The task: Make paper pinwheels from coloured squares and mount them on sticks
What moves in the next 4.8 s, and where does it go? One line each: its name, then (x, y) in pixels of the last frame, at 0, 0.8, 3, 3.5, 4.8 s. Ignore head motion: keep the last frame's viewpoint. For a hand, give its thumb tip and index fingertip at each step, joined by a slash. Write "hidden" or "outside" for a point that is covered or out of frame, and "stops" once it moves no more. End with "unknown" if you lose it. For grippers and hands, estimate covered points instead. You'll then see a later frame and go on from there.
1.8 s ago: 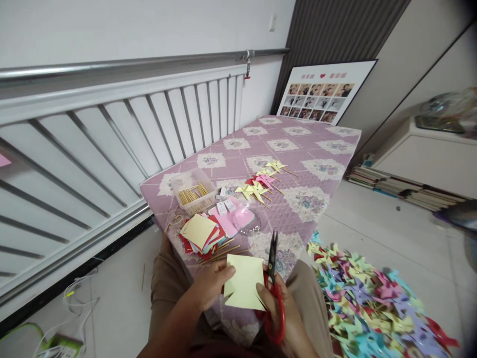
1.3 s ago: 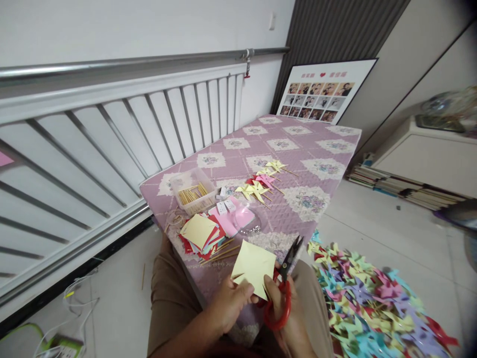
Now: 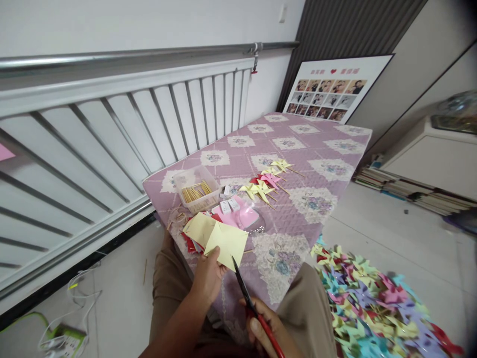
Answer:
yellow paper square with slit corners: (226, 245) (231, 249) (245, 275) (245, 274) (235, 268)
red-handled scissors: (253, 310) (254, 309) (284, 236) (286, 239) (286, 239)
left hand: (221, 246)/(221, 241) (225, 249)/(227, 245) (239, 275)/(243, 260) (239, 275)/(243, 272) (228, 263)/(230, 272)
right hand: (252, 318)/(239, 303) (252, 312)/(242, 302) (289, 239)/(289, 230) (267, 255)/(260, 250) (262, 258)/(256, 254)

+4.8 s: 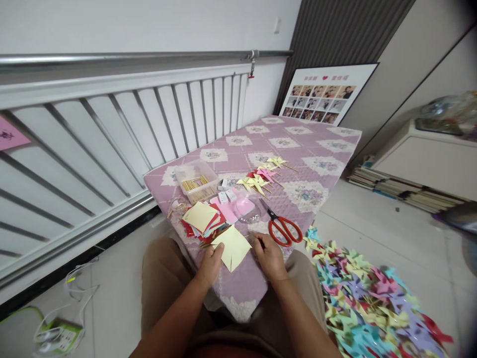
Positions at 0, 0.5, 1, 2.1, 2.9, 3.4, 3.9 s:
yellow paper square with slit corners: (232, 248) (236, 237) (238, 237) (244, 249) (243, 237) stops
left hand: (225, 242)/(228, 252) (227, 232)/(232, 235) (232, 234)/(233, 234) (238, 239)/(239, 239) (242, 238)/(244, 238) (238, 234)/(239, 231) (241, 237)/(242, 234)
right hand: (257, 239)/(252, 237) (257, 239)/(254, 236) (263, 237)/(260, 237) (256, 246)/(259, 246) (254, 240)/(253, 239) (250, 247)/(248, 237) (248, 250)/(243, 248)

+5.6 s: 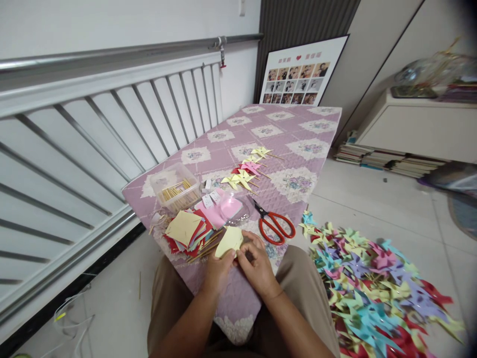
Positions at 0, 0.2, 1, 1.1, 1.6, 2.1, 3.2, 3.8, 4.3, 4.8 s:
yellow paper square with slit corners: (230, 243) (230, 243) (234, 257) (233, 258) (228, 259) (225, 261) (222, 260) (225, 259) (228, 264) (229, 265)
right hand: (239, 250)/(241, 257) (239, 251)/(240, 258) (243, 246)/(239, 246) (239, 252)/(237, 253) (239, 252)/(242, 247) (231, 263)/(231, 261) (230, 258)/(231, 263) (232, 247)/(236, 238) (229, 265)/(226, 262) (229, 268)/(226, 263)

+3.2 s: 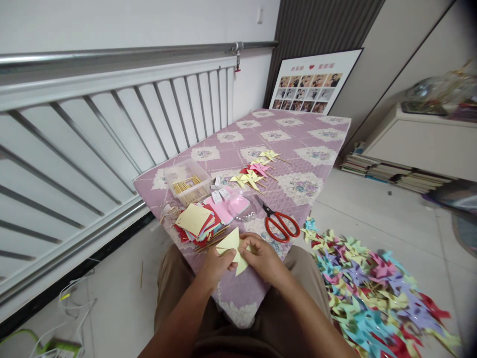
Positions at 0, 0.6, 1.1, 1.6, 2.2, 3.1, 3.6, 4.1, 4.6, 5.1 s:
left hand: (237, 251)/(237, 249) (234, 253)/(235, 256) (234, 256)/(237, 255) (233, 258)/(235, 261) (240, 254)/(238, 246) stops
right hand: (241, 248)/(242, 253) (244, 238)/(246, 231) (241, 254)/(236, 252) (239, 257)/(236, 254) (238, 250)/(235, 246) (241, 245)/(235, 248) (238, 249)/(235, 246) (239, 249)/(236, 245) (247, 263)/(243, 255) (244, 270)/(240, 270)

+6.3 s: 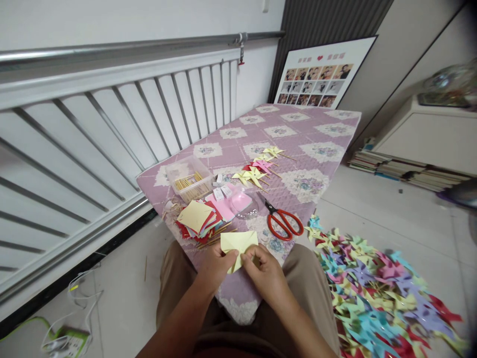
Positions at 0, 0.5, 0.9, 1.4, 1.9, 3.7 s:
right hand: (243, 254)/(248, 265) (254, 245)/(255, 238) (240, 256)/(236, 252) (240, 255)/(237, 249) (238, 256)/(235, 250) (241, 247)/(237, 241)

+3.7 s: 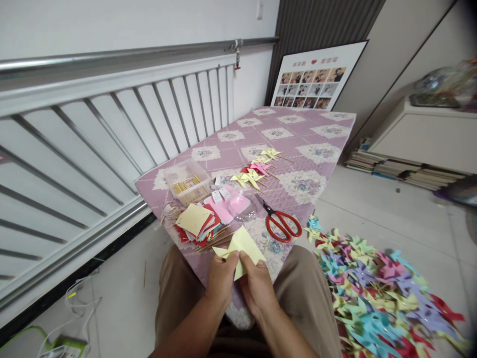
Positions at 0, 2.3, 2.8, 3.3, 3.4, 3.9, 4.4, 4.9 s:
yellow paper square with slit corners: (240, 251) (233, 256) (234, 257) (234, 257) (234, 257) (233, 256) (237, 260) (238, 262)
right hand: (239, 250)/(235, 243) (239, 258)/(245, 267) (242, 258)/(247, 266) (240, 258)/(245, 267) (240, 258)/(245, 266) (238, 257)/(244, 264) (237, 258)/(237, 259) (237, 261)/(234, 258)

